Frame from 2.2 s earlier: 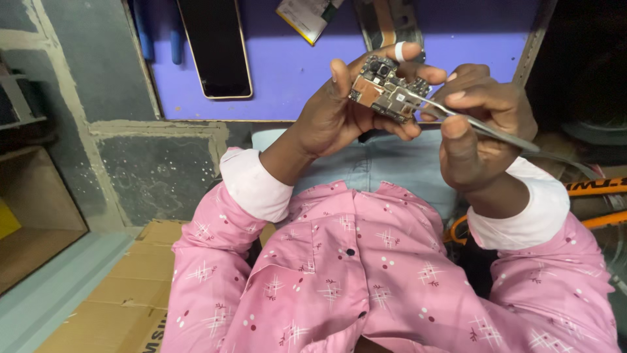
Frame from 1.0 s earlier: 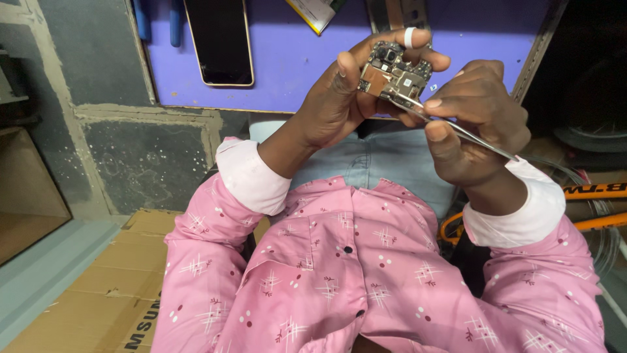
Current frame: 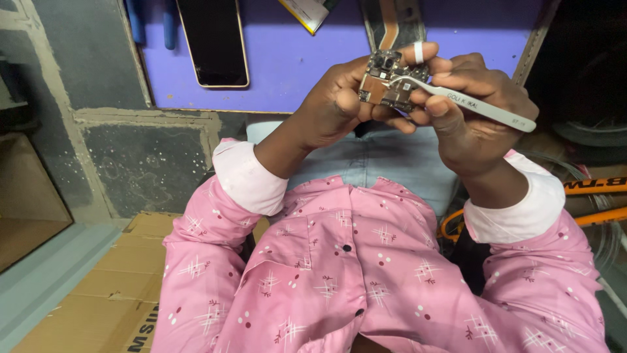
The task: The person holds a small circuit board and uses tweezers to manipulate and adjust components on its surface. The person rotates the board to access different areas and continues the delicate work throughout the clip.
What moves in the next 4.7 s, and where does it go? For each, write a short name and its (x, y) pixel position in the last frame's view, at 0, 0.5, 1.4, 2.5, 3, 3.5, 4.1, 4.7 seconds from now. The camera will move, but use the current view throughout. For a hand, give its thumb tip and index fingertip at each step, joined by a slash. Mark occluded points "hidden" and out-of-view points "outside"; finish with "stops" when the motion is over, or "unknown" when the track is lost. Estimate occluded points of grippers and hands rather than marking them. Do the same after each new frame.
curved metal tweezers: (462, 101) (460, 104) (461, 101) (460, 113) (468, 95) (472, 96) (464, 106) (469, 86)
left hand: (342, 94)/(422, 51) (338, 92)/(419, 56) (343, 97)/(418, 65) (346, 95)/(423, 60) (347, 96)/(421, 67) (349, 88)/(422, 67) (346, 89)/(426, 66) (349, 78)/(420, 63)
right hand: (431, 105)/(441, 81) (429, 102)/(437, 79) (433, 100)/(430, 87) (428, 108)/(432, 87) (440, 96)/(433, 88) (442, 94)/(436, 85) (433, 107)/(435, 87) (448, 89)/(442, 76)

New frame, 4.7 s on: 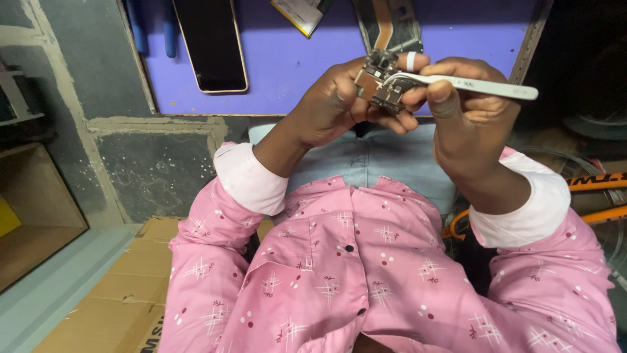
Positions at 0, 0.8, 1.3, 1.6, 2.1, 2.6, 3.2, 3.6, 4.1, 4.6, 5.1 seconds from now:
small phone circuit board: (383, 82) (362, 84) (363, 83) (366, 84) (376, 94) (374, 93) (373, 93) (376, 97) (395, 118) (371, 92) (373, 93)
curved metal tweezers: (459, 84) (423, 119) (415, 115) (417, 116) (435, 114) (444, 108) (439, 109) (439, 117) (483, 83) (439, 111) (436, 111)
left hand: (338, 81)/(412, 63) (319, 41)/(384, 93) (321, 43)/(388, 70) (324, 44)/(393, 73) (350, 51)/(401, 74) (335, 46)/(396, 90) (339, 49)/(401, 86) (344, 52)/(404, 93) (375, 73)/(420, 116) (331, 45)/(395, 89) (340, 54)/(393, 93)
right hand: (438, 88)/(433, 76) (390, 112)/(412, 94) (375, 106)/(395, 99) (377, 109)/(399, 104) (400, 92)/(414, 92) (397, 115)/(427, 87) (390, 116)/(415, 94) (394, 107)/(417, 102) (427, 85)/(452, 74) (395, 124)/(421, 94) (392, 110)/(414, 93)

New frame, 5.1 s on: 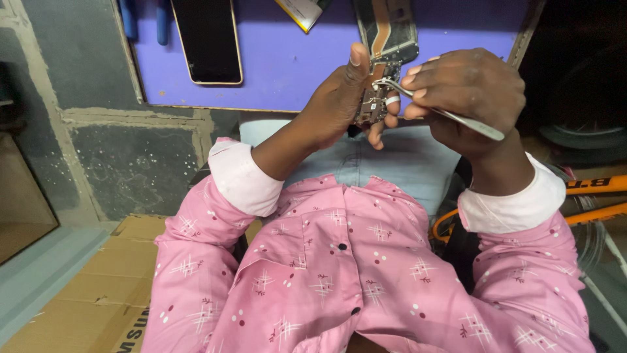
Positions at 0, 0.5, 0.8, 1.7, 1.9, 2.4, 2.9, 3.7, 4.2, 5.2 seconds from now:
small phone circuit board: (377, 92) (386, 104) (380, 99) (376, 94) (379, 94) (388, 110) (379, 102) (376, 99) (371, 93) (384, 67)
curved metal tweezers: (442, 112) (475, 107) (498, 67) (443, 112) (441, 115) (528, 61) (491, 63) (567, 46) (535, 18) (441, 121)
left hand: (348, 51)/(395, 93) (376, 57)/(405, 107) (351, 47)/(395, 100) (348, 54)/(394, 94) (351, 56)/(394, 101) (372, 62)/(401, 116) (355, 51)/(394, 104) (344, 47)/(391, 105) (335, 43)/(385, 94) (336, 40)/(417, 50)
right hand: (397, 110)/(421, 94) (446, 69)/(436, 75) (461, 58)/(494, 47) (398, 112)/(425, 92) (399, 107)/(424, 99) (492, 41)/(520, 37) (453, 51)/(487, 43) (544, 3)/outside outside (401, 114)/(422, 94)

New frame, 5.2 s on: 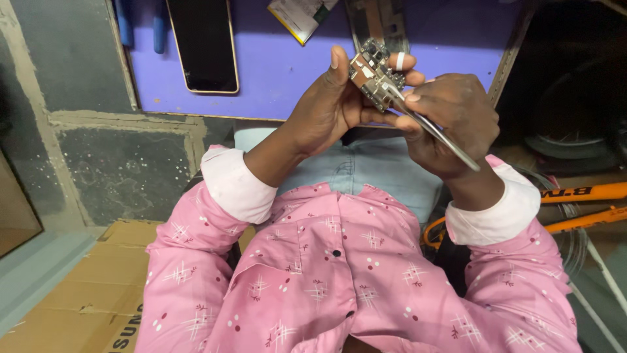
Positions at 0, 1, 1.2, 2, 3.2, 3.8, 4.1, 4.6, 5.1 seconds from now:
small phone circuit board: (376, 76) (375, 88) (376, 90) (377, 90) (383, 93) (388, 98) (387, 88) (384, 79) (374, 94)
curved metal tweezers: (430, 127) (434, 122) (431, 129) (444, 125) (458, 89) (457, 84) (449, 86) (452, 80) (455, 81)
left hand: (330, 49)/(408, 59) (341, 74)/(405, 81) (346, 79)/(406, 84) (339, 73)/(408, 86) (353, 84)/(404, 85) (362, 87)/(401, 106) (357, 60)/(399, 101) (348, 53)/(403, 49) (354, 57)/(404, 39)
right hand: (392, 121)/(412, 101) (388, 122)/(408, 103) (389, 117)/(407, 109) (392, 132)/(410, 104) (421, 111)/(416, 86) (427, 101)/(416, 94) (412, 106)/(407, 92) (417, 89)/(426, 75) (426, 87)/(433, 80)

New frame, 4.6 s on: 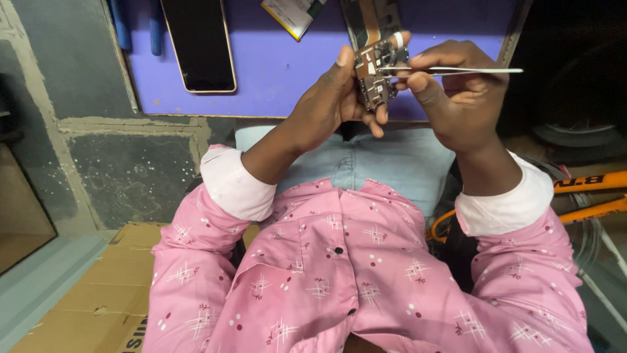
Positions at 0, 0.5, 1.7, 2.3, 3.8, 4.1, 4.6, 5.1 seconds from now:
small phone circuit board: (379, 73) (369, 88) (365, 87) (364, 88) (368, 94) stops
curved metal tweezers: (449, 71) (452, 71) (443, 83) (435, 88) (441, 98) (439, 104) (441, 96) (442, 89)
left hand: (340, 47)/(398, 41) (345, 51)/(398, 30) (347, 53)/(398, 63) (344, 53)/(396, 67) (350, 57)/(404, 73) (352, 62)/(403, 80) (356, 64)/(407, 73) (342, 55)/(404, 72)
right hand: (413, 81)/(422, 66) (422, 79)/(430, 72) (415, 90)/(421, 80) (405, 102)/(414, 79) (403, 112)/(414, 88) (403, 118)/(412, 93) (420, 111)/(420, 88) (412, 107)/(416, 81)

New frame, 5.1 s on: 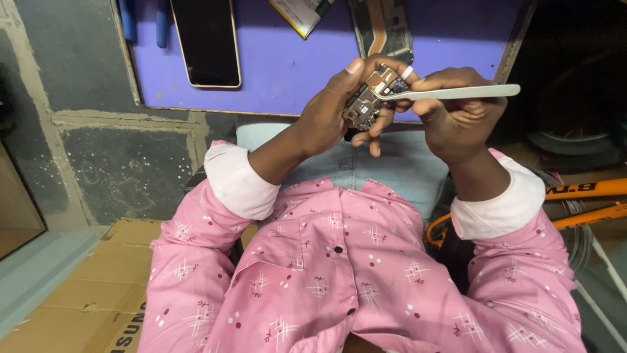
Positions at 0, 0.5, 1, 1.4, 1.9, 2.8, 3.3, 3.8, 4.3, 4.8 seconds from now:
curved metal tweezers: (448, 93) (447, 101) (460, 114) (431, 122) (431, 119) (427, 119) (432, 118) (418, 125) (455, 115) (479, 71)
left hand: (352, 56)/(411, 75) (359, 60)/(409, 85) (354, 57)/(412, 81) (345, 53)/(406, 60) (350, 57)/(407, 66) (334, 51)/(404, 66) (345, 62)/(402, 72) (348, 58)/(408, 73) (336, 60)/(405, 76) (327, 57)/(409, 72)
right hand: (418, 110)/(421, 84) (414, 111)/(421, 91) (425, 128)/(439, 97) (393, 115)/(413, 98) (393, 113)/(411, 96) (389, 122)/(410, 98) (393, 112)/(403, 103) (398, 98)/(400, 97) (423, 113)/(440, 92) (448, 64)/(474, 45)

